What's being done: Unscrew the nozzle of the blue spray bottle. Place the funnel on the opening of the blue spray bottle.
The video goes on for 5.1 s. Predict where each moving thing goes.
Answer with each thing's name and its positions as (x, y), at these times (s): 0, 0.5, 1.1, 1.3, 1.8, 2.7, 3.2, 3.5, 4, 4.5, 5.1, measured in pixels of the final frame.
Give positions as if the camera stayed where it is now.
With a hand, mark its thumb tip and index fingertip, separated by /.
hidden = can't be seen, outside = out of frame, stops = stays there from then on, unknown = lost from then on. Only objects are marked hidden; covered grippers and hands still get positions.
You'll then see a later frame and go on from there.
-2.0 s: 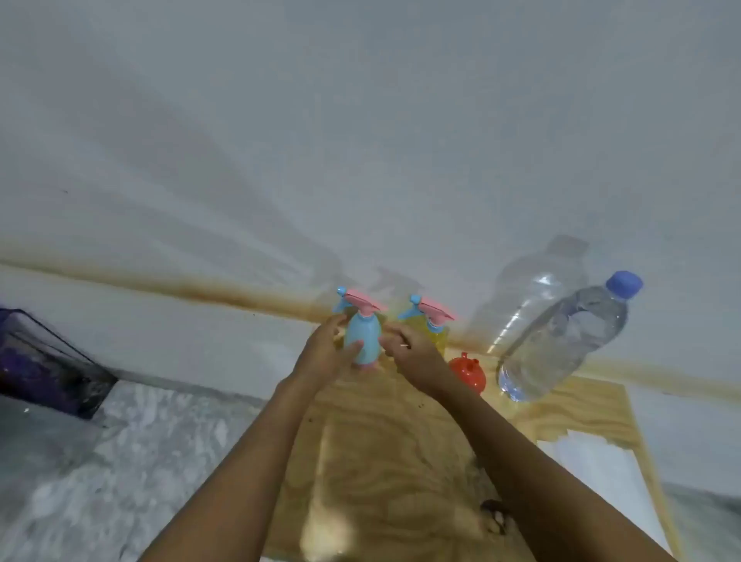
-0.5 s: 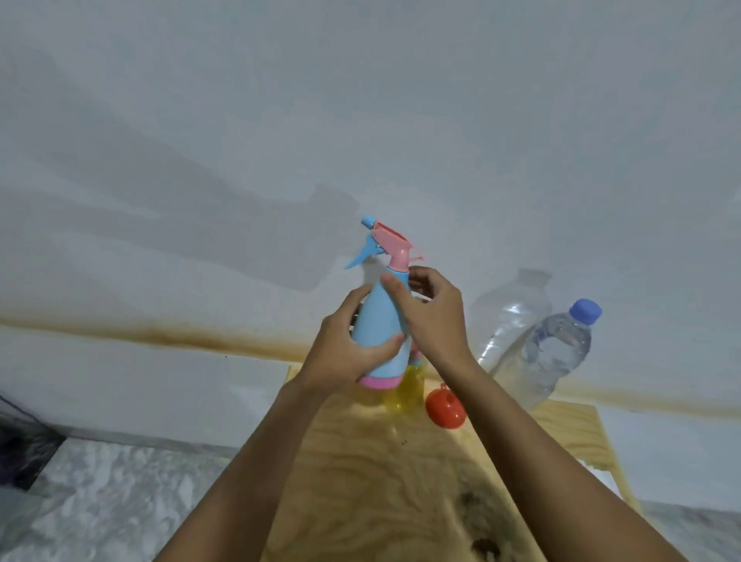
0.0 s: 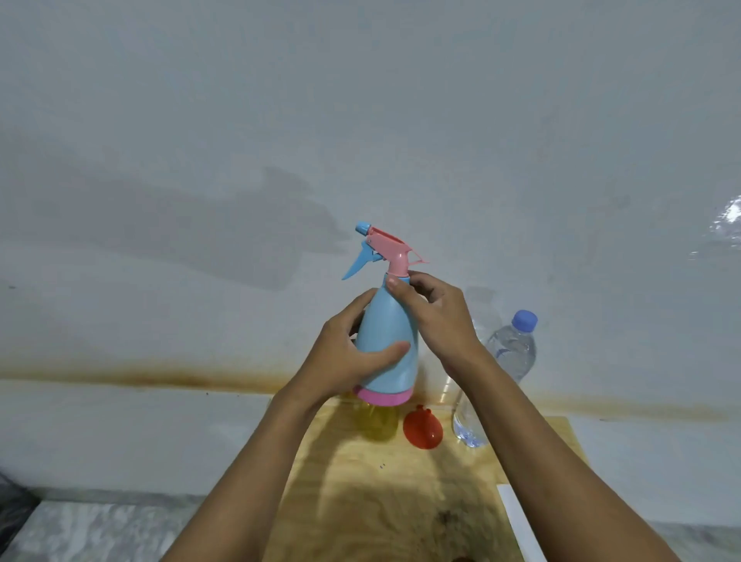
blue spray bottle body: (388, 345) (398, 354) (388, 343) (385, 343) (380, 341) (370, 349) (366, 358) (362, 376) (353, 424) (357, 483) (354, 489)
pink and blue spray nozzle: (387, 247) (398, 252) (410, 248) (403, 248) (386, 248) (377, 266) (409, 259) (419, 257) (454, 307) (422, 434) (407, 473)
left hand: (407, 342)/(391, 289) (417, 352)/(394, 293) (416, 345)/(381, 286) (411, 344)/(377, 284) (408, 343)/(371, 284) (401, 352)/(362, 296) (396, 361)/(357, 304) (389, 384)/(359, 332) (377, 440)/(351, 392) (381, 508)/(353, 456) (377, 512)/(349, 467)
right hand: (389, 278)/(386, 286) (401, 282)/(403, 273) (391, 278)/(388, 280) (385, 279)/(396, 272) (388, 276)/(391, 278) (368, 290)/(381, 271) (388, 280)/(384, 287) (397, 279)/(393, 292) (431, 324)/(431, 327) (414, 453)/(422, 449) (403, 491)/(414, 490)

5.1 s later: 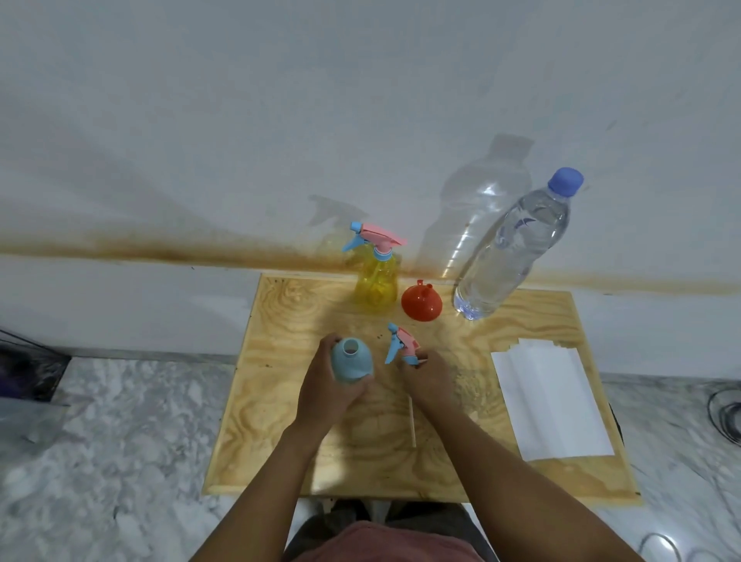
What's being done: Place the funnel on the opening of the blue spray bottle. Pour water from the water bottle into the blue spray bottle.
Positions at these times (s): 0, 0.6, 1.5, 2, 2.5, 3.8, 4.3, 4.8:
blue spray bottle body: (351, 362) (365, 367) (379, 372) (379, 371) (379, 383) stops
pink and blue spray nozzle: (404, 343) (421, 350) (426, 355) stops
red funnel: (421, 301) (421, 301) (423, 301) (421, 297) (409, 328) (387, 349) (396, 351) (396, 351)
left hand: (374, 379)/(345, 341) (386, 383)/(361, 343) (397, 380)/(380, 345) (398, 380)/(379, 342) (377, 310)/(382, 301) (362, 325)/(368, 328) (489, 266)/(471, 229) (559, 254)/(517, 217)
right hand: (400, 359)/(410, 358) (420, 367)/(428, 363) (421, 296)/(432, 282) (436, 287)/(437, 285) (420, 300)/(411, 319) (410, 336)/(404, 338) (550, 246)/(563, 231) (550, 188)/(559, 179)

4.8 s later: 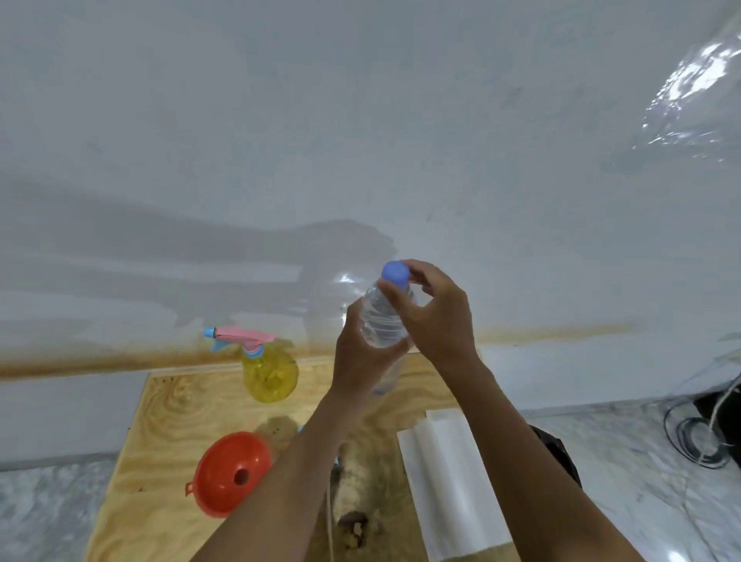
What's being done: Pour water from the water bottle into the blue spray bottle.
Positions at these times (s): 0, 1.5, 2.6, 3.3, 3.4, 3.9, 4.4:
clear plastic water bottle: (384, 328) (393, 455) (391, 465) (391, 470) (390, 469) (391, 471) (392, 463)
blue bottle cap: (396, 273) (415, 427) (408, 427) (407, 424) (407, 426) (415, 424) (439, 513)
left hand: (418, 338)/(378, 300) (439, 488)/(389, 405) (419, 474)/(392, 423) (422, 478)/(393, 423) (422, 478)/(391, 420) (424, 481)/(393, 421) (424, 477)/(395, 413)
right hand: (381, 282)/(398, 267) (373, 424)/(410, 395) (392, 447)/(396, 391) (402, 435)/(398, 397) (405, 447)/(381, 390) (416, 435)/(392, 400) (429, 526)/(439, 494)

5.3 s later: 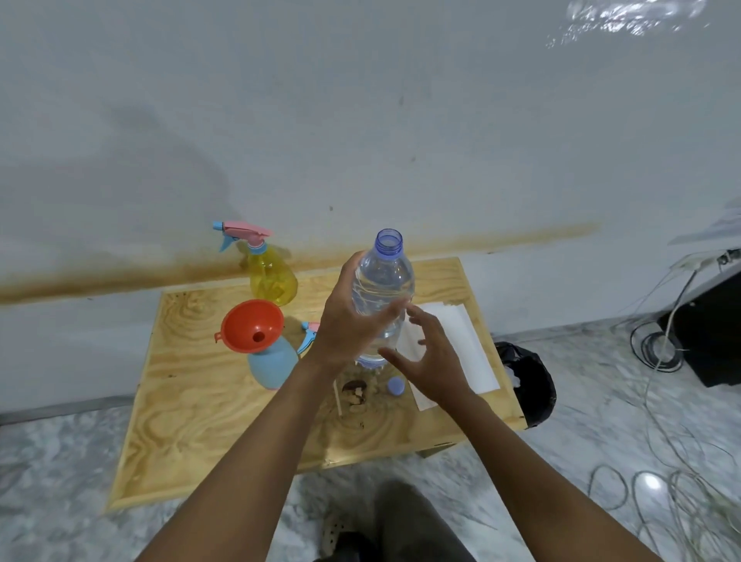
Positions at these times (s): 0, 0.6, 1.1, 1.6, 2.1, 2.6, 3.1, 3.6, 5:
clear plastic water bottle: (381, 299) (384, 298) (381, 295) (374, 294) (365, 355) (369, 382) (369, 386) stops
left hand: (408, 300)/(375, 256) (396, 296)/(373, 252) (393, 283)/(372, 245) (306, 264)/(290, 238) (220, 325)/(220, 321) (222, 327)/(228, 325) stops
right hand: (380, 350)/(406, 308) (363, 321)/(388, 256) (361, 311)/(373, 253) (356, 283)/(361, 225) (331, 340)/(323, 274) (322, 354)/(310, 307) (317, 359)/(306, 326) (317, 359)/(304, 328) (310, 359)/(298, 327)

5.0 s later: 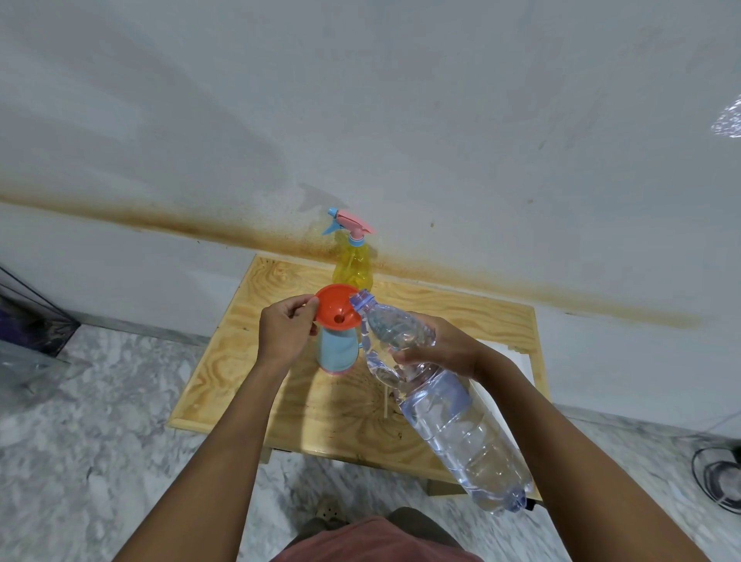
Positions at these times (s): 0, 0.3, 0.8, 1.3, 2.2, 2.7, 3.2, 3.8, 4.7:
clear plastic water bottle: (440, 403) (439, 402) (438, 401) (438, 400) (415, 360) (454, 308) (454, 271) (451, 271) (454, 264)
right hand: (393, 354)/(383, 322) (392, 353)/(382, 324) (392, 350)/(383, 326) (390, 352)/(382, 322) (399, 339)/(409, 282) (442, 290)/(485, 250) (437, 254)/(482, 229) (431, 256)/(481, 227) (362, 315)/(362, 318)

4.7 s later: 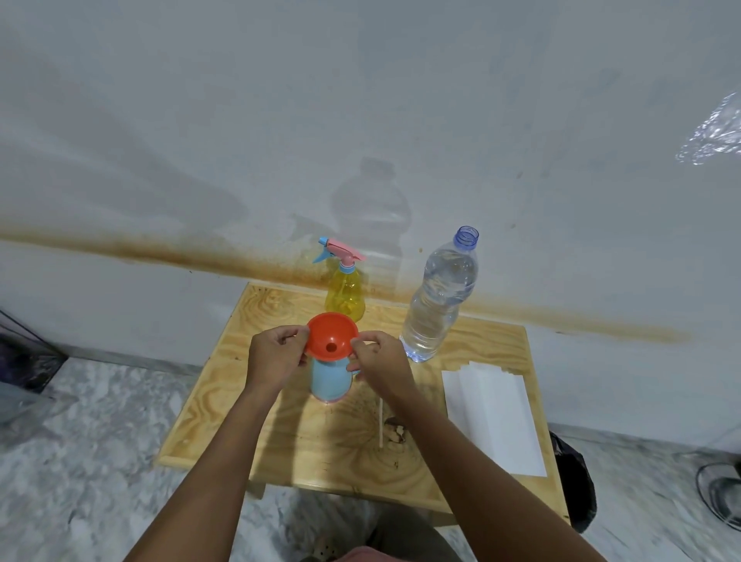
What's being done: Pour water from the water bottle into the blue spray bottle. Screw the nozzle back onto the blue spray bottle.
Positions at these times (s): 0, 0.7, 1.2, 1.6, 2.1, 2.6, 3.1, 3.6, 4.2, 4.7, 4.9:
blue spray bottle body: (330, 379) (335, 367) (335, 367) (333, 367) (334, 368) (335, 367) (334, 363) (322, 340) (327, 331) (332, 327) (332, 326)
pink and blue spray nozzle: (376, 357) (376, 357) (376, 357) (376, 357) (381, 358) (378, 355) (397, 282) (387, 237) (339, 258) (335, 249) (334, 247)
red funnel: (331, 336) (400, 357) (422, 376) (418, 376) (411, 380) stops
left hand: (306, 326)/(311, 331) (345, 352)/(327, 323) (338, 351)/(332, 336) (339, 354)/(333, 337) (345, 370)/(332, 340) (345, 379)/(332, 342) (347, 378)/(335, 342) (334, 361)/(325, 317) (342, 337)/(330, 304) (347, 330)/(336, 285) (345, 328)/(336, 281)
right hand: (354, 340)/(355, 342) (423, 367)/(429, 366) (424, 406)/(430, 405) (415, 398)/(418, 404) (375, 367)/(392, 368) (377, 362)/(382, 372) (383, 288)/(384, 288) (370, 252)/(371, 242) (328, 278)/(334, 271) (325, 272)/(335, 259) (341, 269)/(331, 265)

